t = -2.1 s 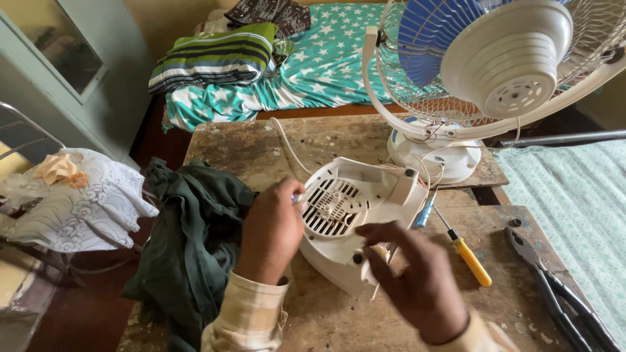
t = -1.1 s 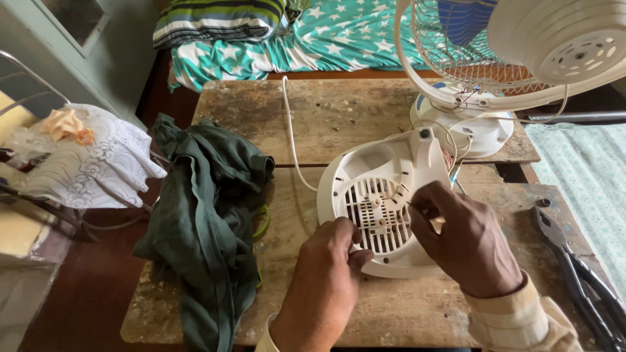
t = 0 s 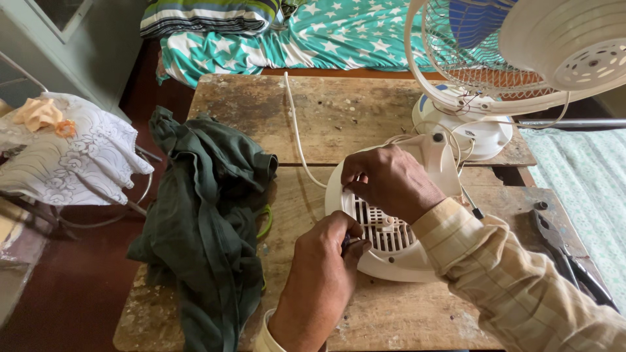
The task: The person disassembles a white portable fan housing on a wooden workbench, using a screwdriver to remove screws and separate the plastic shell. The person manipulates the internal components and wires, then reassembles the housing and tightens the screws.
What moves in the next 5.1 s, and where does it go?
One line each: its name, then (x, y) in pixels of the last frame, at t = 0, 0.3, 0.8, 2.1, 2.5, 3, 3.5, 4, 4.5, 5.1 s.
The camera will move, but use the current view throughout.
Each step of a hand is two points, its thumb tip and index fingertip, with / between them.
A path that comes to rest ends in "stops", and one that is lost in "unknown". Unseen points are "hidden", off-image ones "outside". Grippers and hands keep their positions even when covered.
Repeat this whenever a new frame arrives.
white plastic fan housing: (391, 210) (391, 212) (396, 209) (428, 195) (425, 196) (423, 195) stops
purple-handled screwdriver: (346, 242) (346, 241) (346, 242) (395, 128) (401, 126) (393, 140) (391, 140) (391, 141) (389, 138) (385, 136)
left hand: (367, 244)/(354, 236) (368, 244)/(357, 234) (366, 245)/(356, 233) (424, 123)/(409, 115) (421, 124)/(414, 100) (402, 116)/(400, 106) (396, 115)/(398, 102) (401, 117)/(397, 110) (402, 121)/(396, 108) (387, 122)/(386, 115)
right hand: (346, 186)/(347, 181) (349, 187)/(347, 185) (372, 195)/(368, 173) (381, 243)/(380, 194) (377, 244)/(381, 198) (377, 243)/(380, 198) (374, 244)/(378, 198) (376, 241)/(377, 200) (374, 242)/(377, 201) (374, 246)/(375, 202)

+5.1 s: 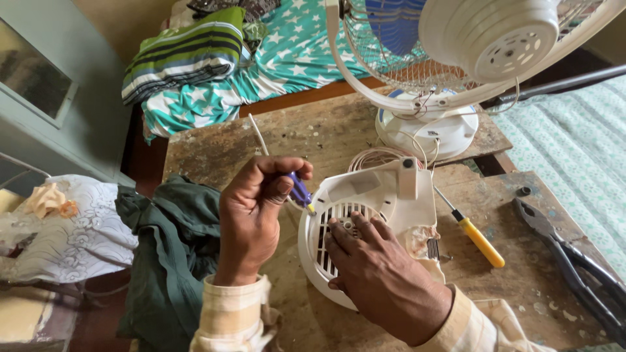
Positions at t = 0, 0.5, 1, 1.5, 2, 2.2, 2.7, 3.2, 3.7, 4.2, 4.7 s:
white plastic fan housing: (372, 225) (370, 228) (371, 226) (370, 232) (370, 239) (365, 238) (366, 234) (357, 227) (365, 227) stops
purple-handled screwdriver: (299, 190) (297, 192) (303, 210) (305, 210) (303, 221) (298, 223) (285, 227) (271, 231) hidden hidden hidden
left hand: (296, 177)/(298, 166) (289, 178)/(295, 170) (282, 141)/(291, 182) (289, 138)/(285, 183) (305, 158)/(301, 204) (287, 167)/(309, 188) (299, 175)/(303, 208) (254, 168)/(271, 208) (302, 199)/(280, 236) (289, 192)/(298, 232) (281, 190)/(299, 227)
right hand: (335, 289)/(329, 242) (337, 288)/(328, 247) (335, 286)/(327, 243) (336, 290)/(328, 246) (337, 303)/(327, 247) (339, 305)/(326, 252) (326, 313)/(315, 250) (316, 306)/(304, 245) (318, 306)/(319, 250) (318, 296)/(317, 249) (330, 287)/(327, 248)

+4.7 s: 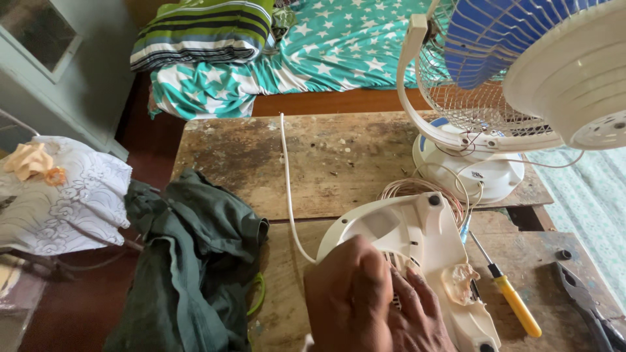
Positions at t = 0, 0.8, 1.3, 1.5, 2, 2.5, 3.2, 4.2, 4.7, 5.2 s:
white plastic fan housing: (411, 266) (416, 277) (414, 269) (414, 273) (412, 275) (415, 271) (419, 273) (459, 321) (418, 297) (420, 325)
purple-handled screwdriver: hidden hidden hidden hidden hidden hidden (347, 264) (303, 349) outside outside
left hand: (378, 244)/(376, 282) (357, 208)/(350, 257) (359, 204)/(344, 249) (355, 256)/(365, 266) (359, 227)/(338, 270) (358, 225)/(323, 262) (338, 205)/(334, 249) (431, 282)/(404, 285) (401, 323)/(377, 295) (359, 311)/(357, 307)
right hand: (362, 327)/(365, 283) (350, 351)/(357, 285) (351, 350)/(356, 284) (345, 349)/(350, 282) outside/(353, 291) (347, 351)/(353, 284) (346, 349)/(355, 278) (460, 288)/(461, 234) (451, 219)/(449, 198) (484, 269)/(500, 252)

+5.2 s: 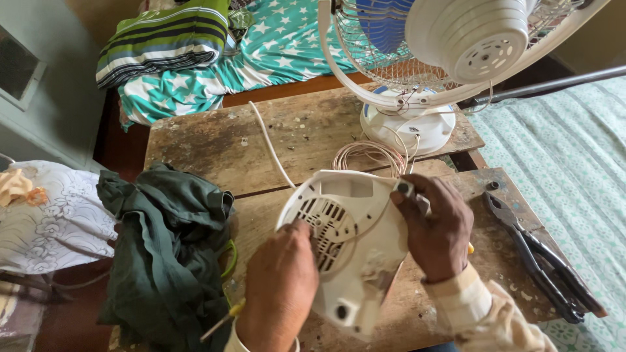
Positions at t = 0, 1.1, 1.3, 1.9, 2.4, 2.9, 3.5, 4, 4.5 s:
white plastic fan housing: (347, 244) (329, 231) stops
purple-handled screwdriver: (235, 311) (301, 177) (306, 198) (297, 197) (299, 194) (299, 195) (304, 199) (399, 229) (405, 232)
small dark screw: hidden (418, 239) (422, 238) (400, 252) (379, 265) (378, 265) (378, 265) hidden hidden
left hand: (302, 244)/(302, 243) (351, 139)/(343, 143) (329, 146)/(325, 150) (337, 156)/(331, 158) (345, 155)/(338, 161) (347, 157)/(342, 161) (355, 155)/(350, 158) (453, 202)/(447, 193) (462, 232)/(440, 195)
right hand: (395, 194)/(406, 179) (430, 238)/(426, 225) (434, 245)/(426, 234) (418, 246)/(421, 240) (384, 267)/(385, 262) (393, 260)/(391, 255) (394, 259)/(393, 252) (405, 249)/(401, 239) (411, 260)/(405, 235)

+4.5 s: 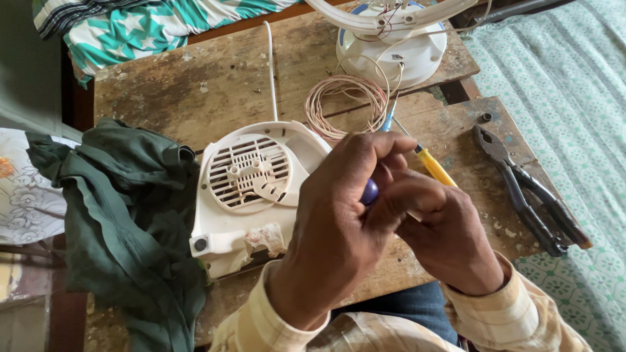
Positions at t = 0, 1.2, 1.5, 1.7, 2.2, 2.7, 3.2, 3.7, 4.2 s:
white plastic fan housing: (269, 196) (257, 199) (271, 191) (275, 189) (279, 190) (300, 189) (303, 187) (292, 190) (293, 183)
purple-handled screwdriver: (368, 192) (363, 197) (367, 187) (382, 186) (361, 192) (326, 196) (280, 216) (279, 217) (287, 219)
left hand: (434, 188)/(410, 144) (383, 205)/(385, 178) (371, 194)/(385, 163) (386, 191)/(401, 163) (375, 194)/(365, 170) (342, 197)/(293, 151) (323, 240)/(288, 165) (323, 244)/(293, 169) (320, 238)/(302, 169)
right hand: (387, 217)/(382, 189) (361, 235)/(359, 181) (355, 247)/(363, 216) (349, 243)/(362, 222) (345, 245)/(358, 214) (324, 251)/(335, 186) (313, 249)/(337, 177) (339, 215)/(312, 186) (340, 217)/(314, 178)

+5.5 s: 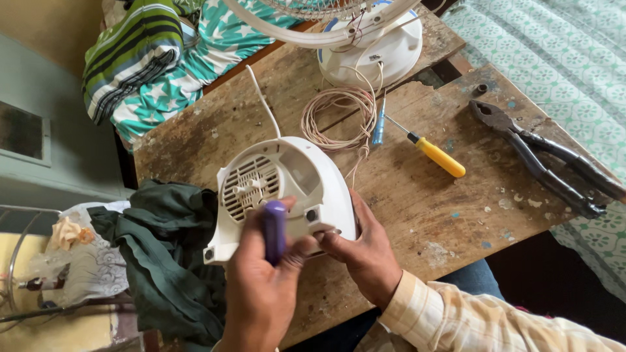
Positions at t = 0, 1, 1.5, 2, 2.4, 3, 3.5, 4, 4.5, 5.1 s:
white plastic fan housing: (286, 200) (301, 214) (295, 200) (308, 179) (301, 188) (297, 184) (297, 181) (293, 181) (295, 181) (286, 187)
purple-handled screwdriver: (275, 231) (273, 159) (272, 137) (264, 165) (315, 172) (334, 176) (326, 171) (339, 186) (347, 204) (321, 182)
left hand: (316, 238)/(292, 202) (297, 187)/(300, 140) (302, 153)/(292, 111) (263, 182)/(280, 170) (324, 188)/(324, 167) (367, 165)/(336, 144) (339, 185)/(344, 171) (366, 201)/(348, 164) (342, 190)/(361, 197) (335, 188)/(315, 163)
right hand: (320, 237)/(332, 188) (312, 273)/(335, 209) (321, 242)/(348, 175) (339, 212)/(354, 168) (342, 211)/(358, 164) (348, 209)/(358, 163) (352, 210)/(359, 168) (352, 209)/(355, 171) (351, 208)/(353, 174) (349, 207)/(358, 162)

